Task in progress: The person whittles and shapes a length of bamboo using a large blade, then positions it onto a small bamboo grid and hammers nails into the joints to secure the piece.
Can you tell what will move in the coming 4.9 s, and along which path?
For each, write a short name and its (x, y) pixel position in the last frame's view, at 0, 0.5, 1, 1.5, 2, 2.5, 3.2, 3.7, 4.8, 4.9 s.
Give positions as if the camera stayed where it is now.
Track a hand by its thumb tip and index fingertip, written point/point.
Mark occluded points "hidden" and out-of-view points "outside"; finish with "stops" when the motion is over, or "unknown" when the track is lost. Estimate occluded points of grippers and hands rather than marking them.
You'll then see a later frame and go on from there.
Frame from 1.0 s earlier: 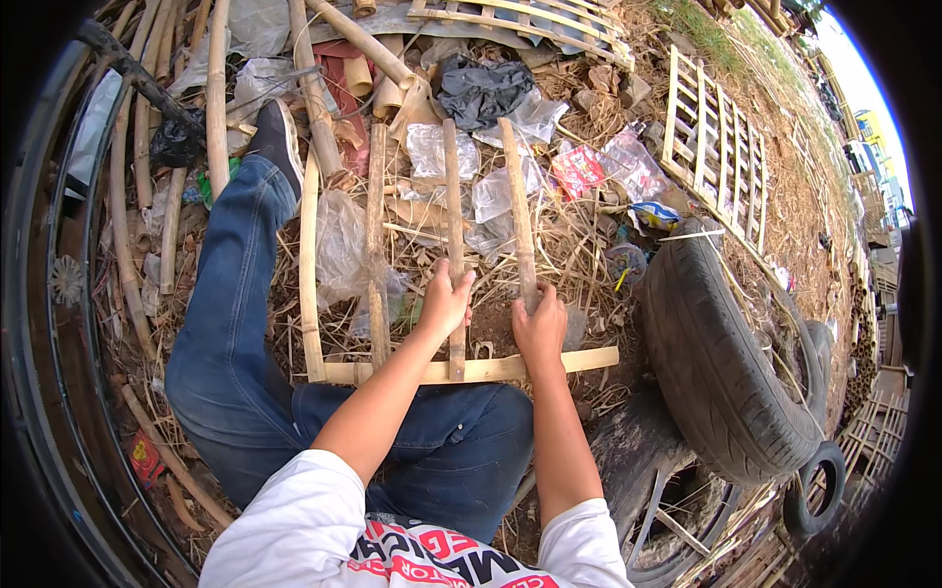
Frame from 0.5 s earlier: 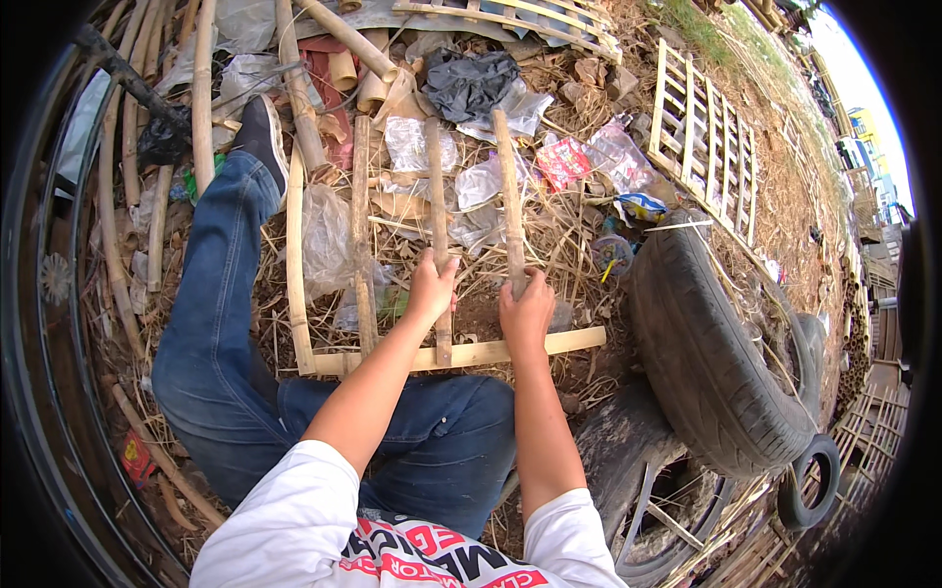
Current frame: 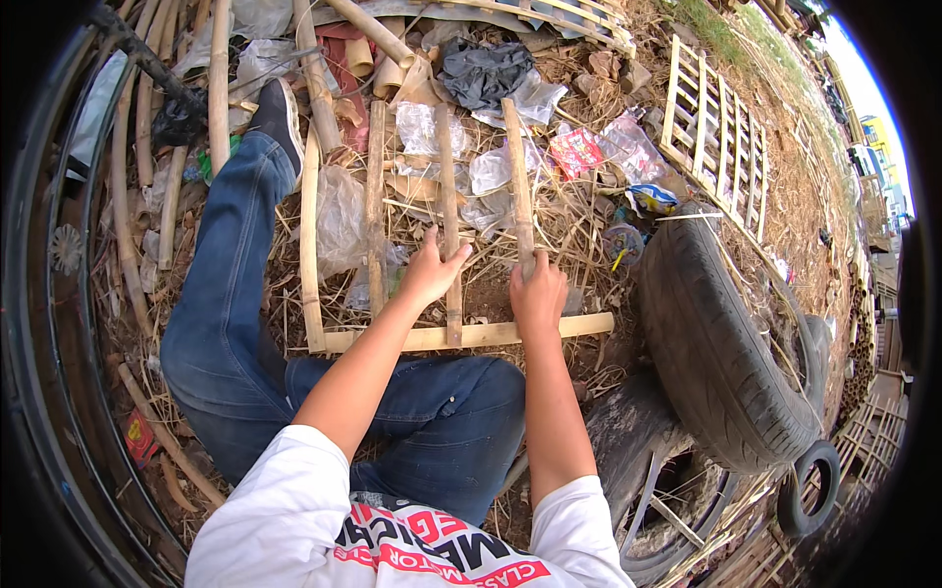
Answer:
bamboo frame with four slats: (450, 250) (453, 251) (466, 245) (467, 254) (462, 257) (472, 257) (461, 204) (463, 226) (462, 220) (463, 218)
grey stone block: (571, 300) (571, 300) (571, 300) (571, 300) (571, 300) (571, 300) (571, 300) (571, 300) (571, 300) (549, 309)
left hand: (469, 252)/(437, 237) (311, 267)/(294, 264) (319, 258)/(327, 279) (305, 269)/(318, 291) (330, 314)/(330, 315) (349, 337)/(344, 335) (333, 271)/(329, 277) (344, 289)/(333, 295) (340, 271)/(338, 272) (336, 272)/(337, 272)
right hand: (520, 268)/(538, 256) (569, 336)/(592, 328) (553, 330)/(577, 333) (571, 350)/(581, 341) (558, 343)/(575, 335) (578, 343)/(593, 331) (559, 289)/(573, 282) (545, 301)/(553, 309) (521, 341)/(576, 333) (511, 319)/(583, 312)

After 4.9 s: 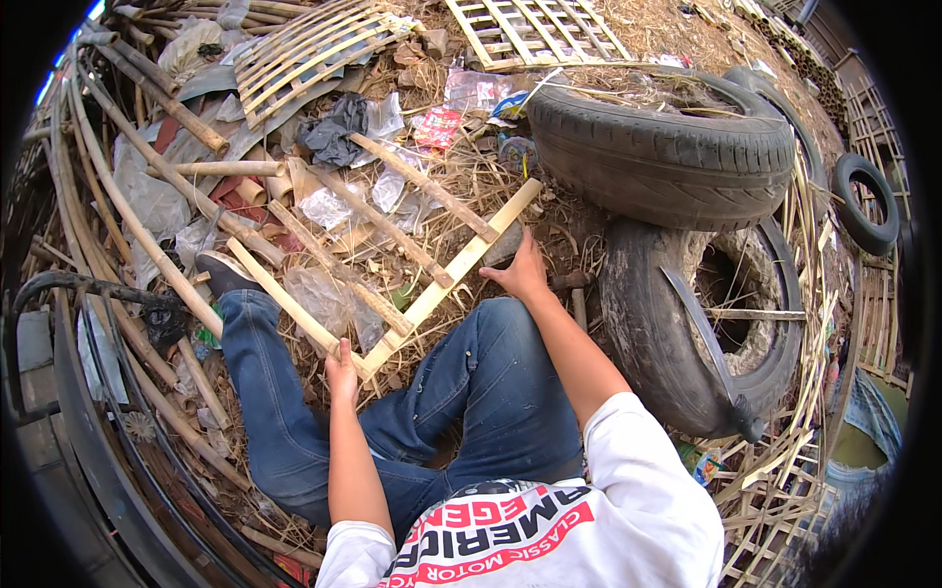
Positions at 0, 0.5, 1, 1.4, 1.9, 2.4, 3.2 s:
bamboo frame with four slats: (397, 237) (395, 239) (396, 239) (391, 236) (386, 256) (382, 266) (379, 267)
grey stone block: (503, 244) (503, 243) (507, 242) (507, 242) (499, 233) (502, 223) (505, 211)
left hand: (342, 337)/(346, 341) (343, 346)/(351, 344) (340, 351)/(348, 351) (363, 345)/(367, 354) (332, 365)/(335, 368) (336, 374)/(340, 378) (329, 373)/(335, 381)
right hand: (484, 273)/(531, 226) (499, 272)/(519, 215) (530, 315)/(560, 274) (536, 297)/(560, 263) (500, 272)/(530, 220) (506, 259)/(540, 212) (519, 256)/(554, 220)

